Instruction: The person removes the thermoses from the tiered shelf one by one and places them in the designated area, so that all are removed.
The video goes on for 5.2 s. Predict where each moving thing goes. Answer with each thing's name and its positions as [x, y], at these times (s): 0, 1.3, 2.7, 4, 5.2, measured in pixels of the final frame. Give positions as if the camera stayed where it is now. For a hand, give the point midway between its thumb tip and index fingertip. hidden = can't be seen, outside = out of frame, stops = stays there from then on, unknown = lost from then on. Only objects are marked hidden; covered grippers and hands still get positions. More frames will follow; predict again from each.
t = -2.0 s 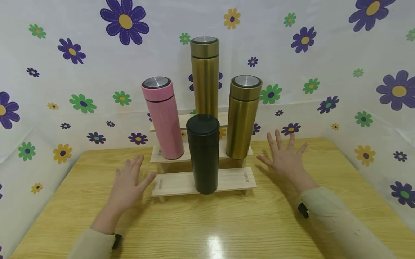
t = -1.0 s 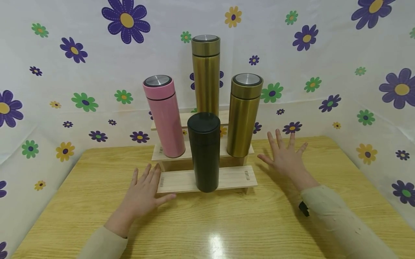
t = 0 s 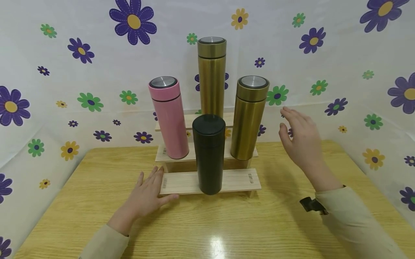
gold thermos: [212, 78] [212, 78] [212, 79] [236, 73] [288, 94]
right hand: [281, 116] [210, 46] [205, 47] [234, 38] [292, 60]

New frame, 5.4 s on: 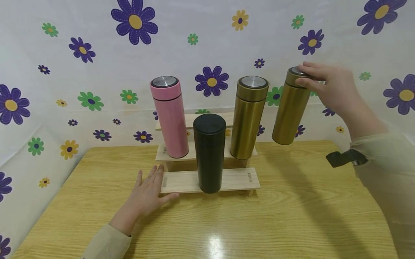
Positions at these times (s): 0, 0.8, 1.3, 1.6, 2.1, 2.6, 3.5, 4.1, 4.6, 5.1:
gold thermos: [292, 106] [313, 129] [322, 133] [322, 134] [323, 135] [323, 135] [328, 134] stops
right hand: [297, 74] [320, 102] [331, 108] [333, 109] [334, 111] [332, 111] [287, 88] [245, 91] [246, 92] [251, 94]

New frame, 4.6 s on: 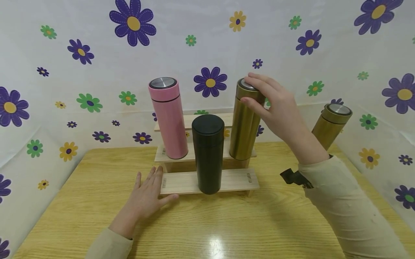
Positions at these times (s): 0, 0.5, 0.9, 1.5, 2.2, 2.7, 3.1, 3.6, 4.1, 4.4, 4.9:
gold thermos: [246, 119] [249, 120] [271, 116] [284, 129] [281, 134] stops
right hand: [244, 92] [249, 94] [277, 89] [286, 103] [282, 111] [281, 112] [281, 112] [281, 113] [242, 121] [214, 133] [206, 138]

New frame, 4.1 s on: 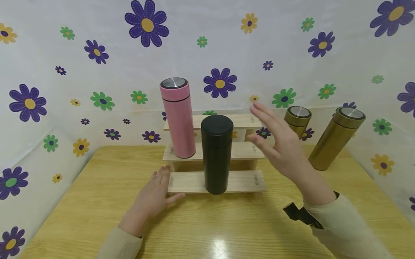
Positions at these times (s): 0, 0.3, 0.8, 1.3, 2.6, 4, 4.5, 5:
black thermos: [217, 155] [217, 155] [216, 155] [220, 158] [308, 157] [342, 162] stops
right hand: [252, 122] [224, 134] [215, 139] [218, 142] [317, 134] [352, 134] stops

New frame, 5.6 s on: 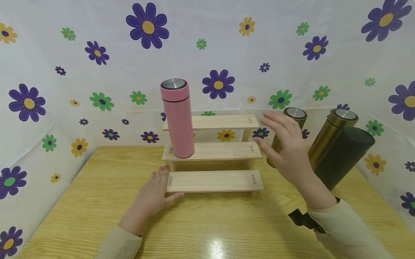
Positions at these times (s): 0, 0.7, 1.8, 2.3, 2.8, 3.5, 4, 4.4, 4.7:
pink thermos: [178, 119] [178, 119] [179, 120] [188, 122] [209, 126] [254, 129] [275, 136] [289, 146] [292, 152]
right hand: [259, 129] [189, 98] [176, 95] [192, 102] [213, 106] [261, 103] [284, 107] [298, 116] [301, 124]

